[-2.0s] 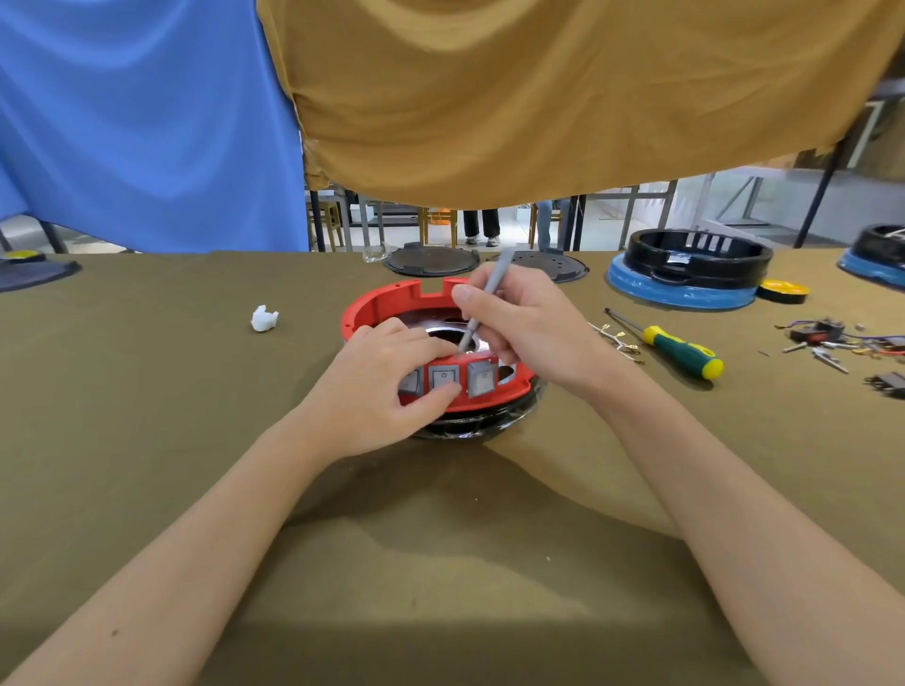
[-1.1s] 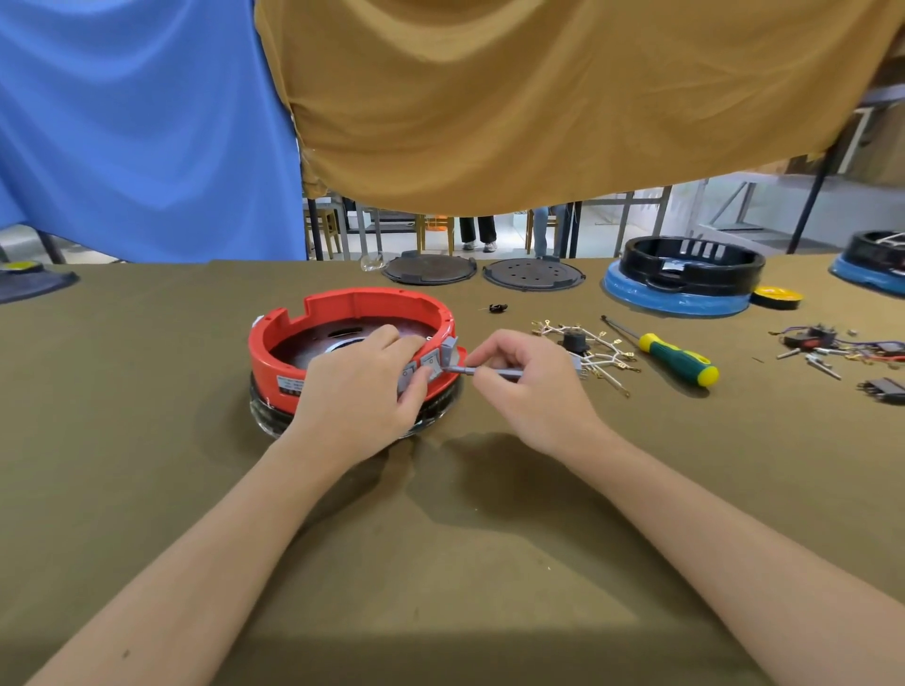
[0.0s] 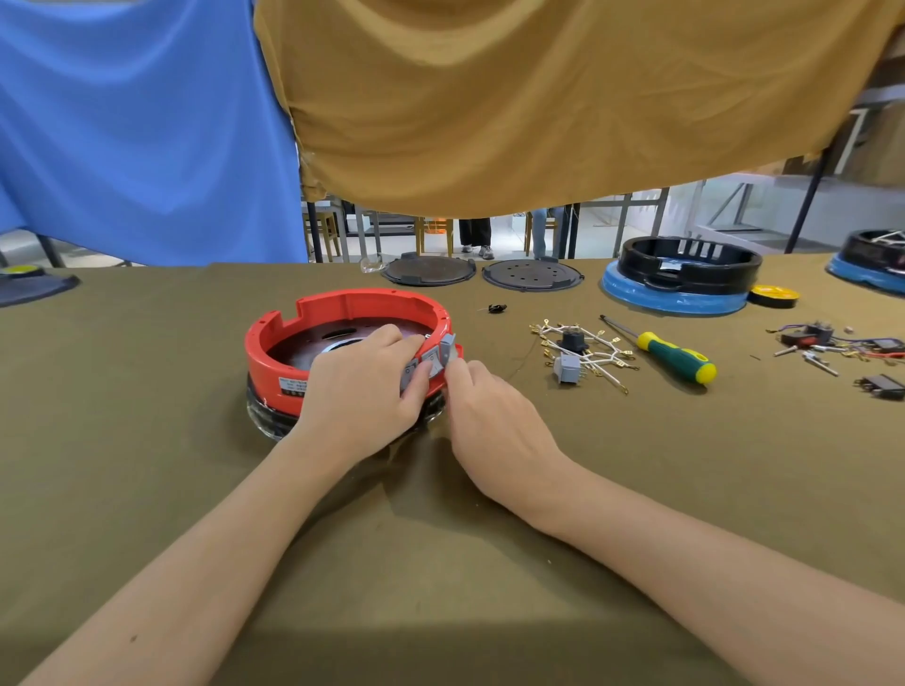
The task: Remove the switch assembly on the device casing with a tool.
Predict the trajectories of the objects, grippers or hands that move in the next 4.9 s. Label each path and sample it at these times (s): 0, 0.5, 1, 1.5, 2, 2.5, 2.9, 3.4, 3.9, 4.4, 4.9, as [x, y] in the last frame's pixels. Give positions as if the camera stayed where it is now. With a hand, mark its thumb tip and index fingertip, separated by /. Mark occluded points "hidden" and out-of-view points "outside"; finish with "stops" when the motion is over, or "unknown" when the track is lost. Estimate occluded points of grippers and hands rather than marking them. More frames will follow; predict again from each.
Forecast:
left hand: [429, 357]/[419, 346] [425, 354]/[418, 347] [427, 351]/[423, 349] [428, 350]/[425, 346] [436, 352]/[424, 356] [433, 349]/[421, 356] [439, 345]/[424, 347] [438, 340]/[427, 345] [437, 343]/[426, 351] [439, 342]/[426, 350] [433, 346]/[426, 351]
right hand: [449, 389]/[439, 373] [453, 377]/[461, 380] [467, 378]/[473, 376] [457, 386]/[463, 386] [441, 394]/[448, 375] [451, 385]/[460, 383] [460, 378]/[462, 378] [461, 393]/[451, 387] [467, 379]/[470, 377] [451, 388]/[449, 382] [488, 376]/[475, 373]

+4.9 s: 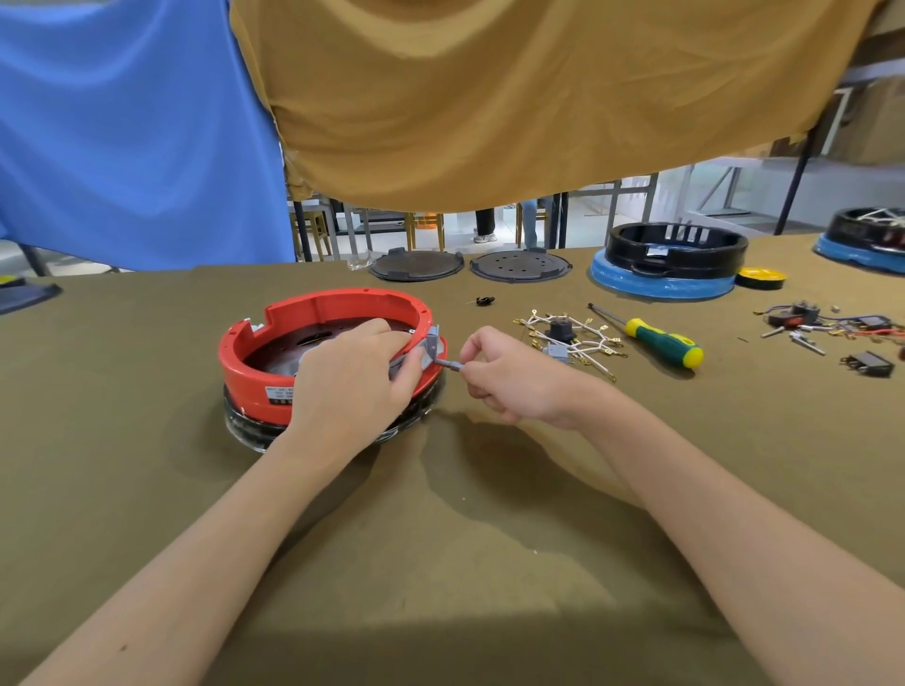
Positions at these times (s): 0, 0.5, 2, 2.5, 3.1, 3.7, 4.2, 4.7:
slim gray metal pry tool: [454, 365] [438, 370] hidden [445, 363] [445, 363] [470, 364] [451, 364] [508, 337]
gray rocker switch: [431, 345] [431, 345] [431, 345] [434, 345] [433, 344] [435, 345] [438, 343] [497, 314]
right hand: [473, 368]/[460, 366] [439, 399]/[432, 377] [426, 387]/[431, 371] [451, 358]/[456, 362] [451, 357]/[457, 362] [454, 363]/[460, 346] [445, 344]/[442, 335] [507, 322]/[496, 335]

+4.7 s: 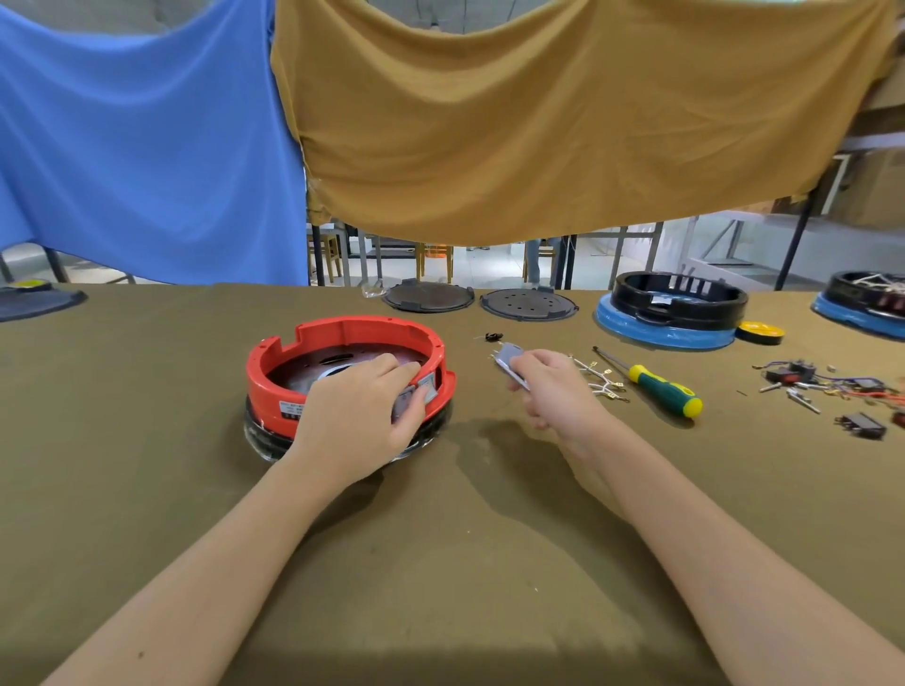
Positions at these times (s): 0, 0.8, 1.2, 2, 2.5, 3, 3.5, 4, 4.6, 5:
red and black round device casing: [349, 388] [364, 387] [364, 389] [409, 389] [430, 388] [433, 390] stops
slim gray metal pry tool: [518, 376] [605, 358] [567, 362] [479, 356] [488, 342] [483, 356] [492, 353] [500, 353] [492, 356] [483, 360]
gray rocker switch: [509, 355] [590, 396] hidden hidden hidden [587, 396] stops
left hand: [422, 385]/[415, 377] [423, 396]/[420, 380] [422, 391]/[402, 394] [433, 403]/[429, 389] [442, 396]/[449, 390] [423, 398]/[435, 376] [432, 411]/[442, 396] [442, 414]/[444, 390] [451, 428]/[448, 395] [452, 428]/[447, 394]
right hand: [518, 363]/[506, 374] [607, 366]/[606, 387] [558, 365]/[542, 351] [490, 365]/[478, 354] [498, 356]/[489, 343] [473, 356]/[456, 363] [479, 345]/[476, 354] [484, 340]/[477, 352] [473, 347]/[471, 358] [459, 355]/[461, 366]

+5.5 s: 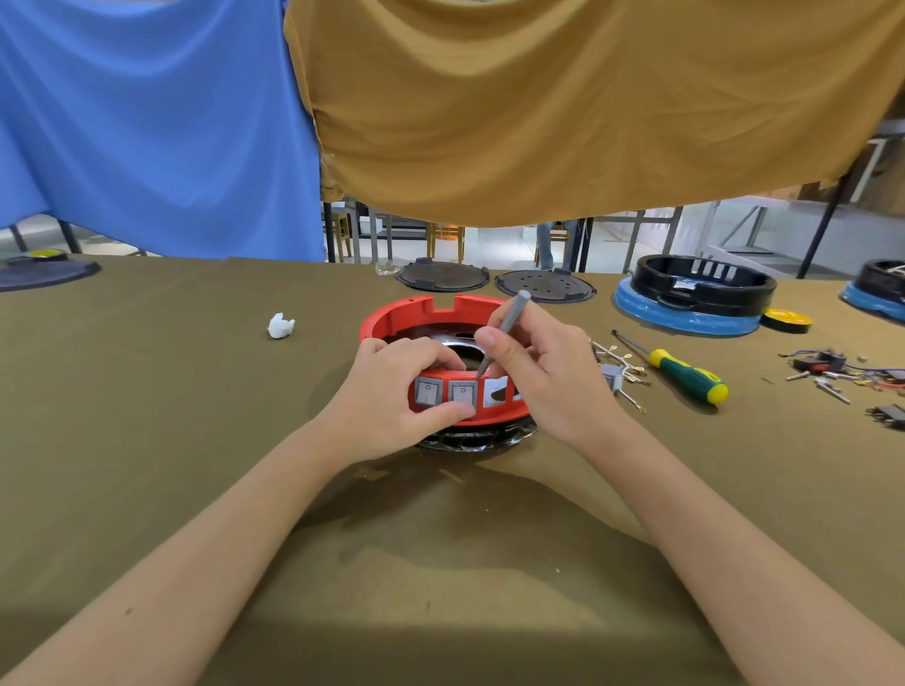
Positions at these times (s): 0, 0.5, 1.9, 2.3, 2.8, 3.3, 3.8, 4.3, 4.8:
slim gray metal pry tool: [503, 330] [501, 320] [487, 319] [489, 319] [486, 327] [490, 330] [477, 335] [487, 337] [491, 336]
right hand: [479, 325]/[482, 337] [480, 309]/[482, 332] [466, 306]/[471, 341] [470, 300]/[468, 336] [466, 319]/[468, 348] [471, 322]/[471, 348] [456, 318]/[456, 351] [469, 319]/[471, 354] [474, 322]/[473, 351]

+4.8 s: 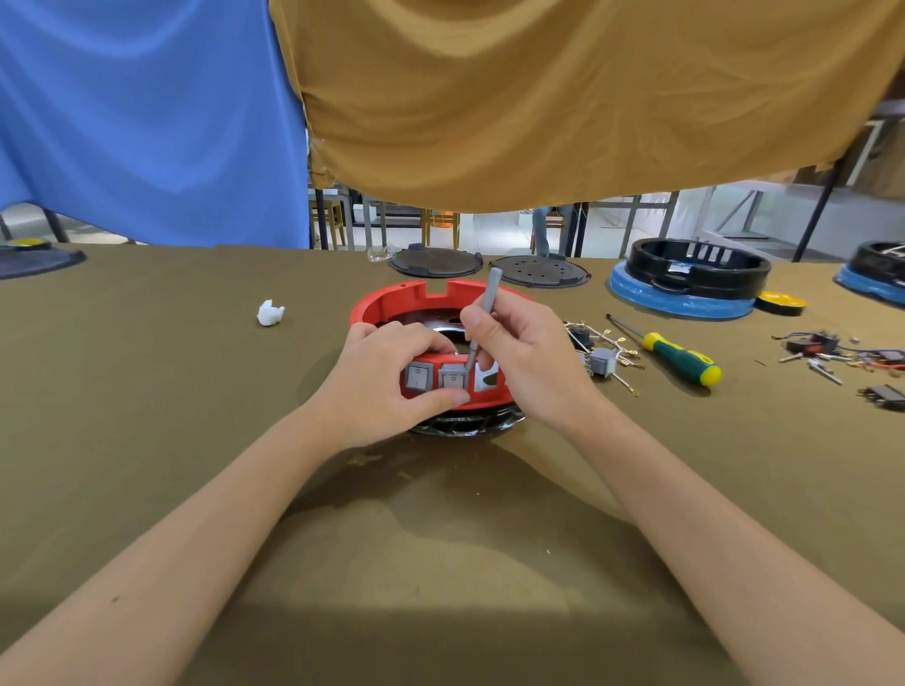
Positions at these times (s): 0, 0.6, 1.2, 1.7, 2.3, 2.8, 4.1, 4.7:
slim gray metal pry tool: [481, 318] [484, 313] [494, 305] [458, 320] [433, 322] [434, 318] [430, 325] [481, 314]
right hand: [464, 304]/[463, 334] [466, 296]/[467, 330] [478, 285]/[473, 318] [436, 314]/[434, 329] [411, 315]/[415, 343] [409, 309]/[421, 339] [408, 317]/[418, 352] [456, 310]/[456, 330]

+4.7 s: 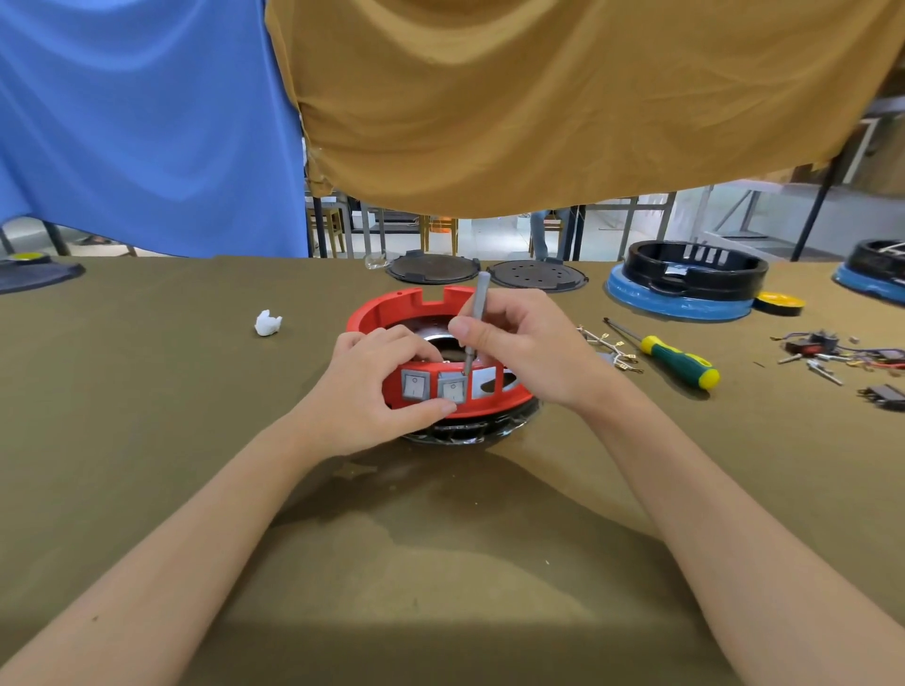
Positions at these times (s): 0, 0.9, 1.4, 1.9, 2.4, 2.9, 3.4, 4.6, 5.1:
slim gray metal pry tool: [475, 322] [477, 326] [473, 322] [468, 329] [437, 334] [448, 330] [431, 337] [495, 327] [489, 331]
left hand: [454, 398]/[443, 364] [452, 396]/[447, 365] [454, 396]/[448, 365] [455, 397]/[450, 365] [454, 397]/[449, 359] [460, 403]/[455, 361] [459, 404]/[453, 362] [437, 381]/[449, 368] [439, 380]/[450, 366]
right hand: [450, 319]/[451, 339] [459, 329]/[463, 349] [454, 319]/[456, 343] [448, 317]/[454, 353] [413, 334]/[417, 356] [425, 327]/[427, 351] [404, 331]/[427, 365] [476, 335]/[471, 345] [469, 333]/[471, 355]

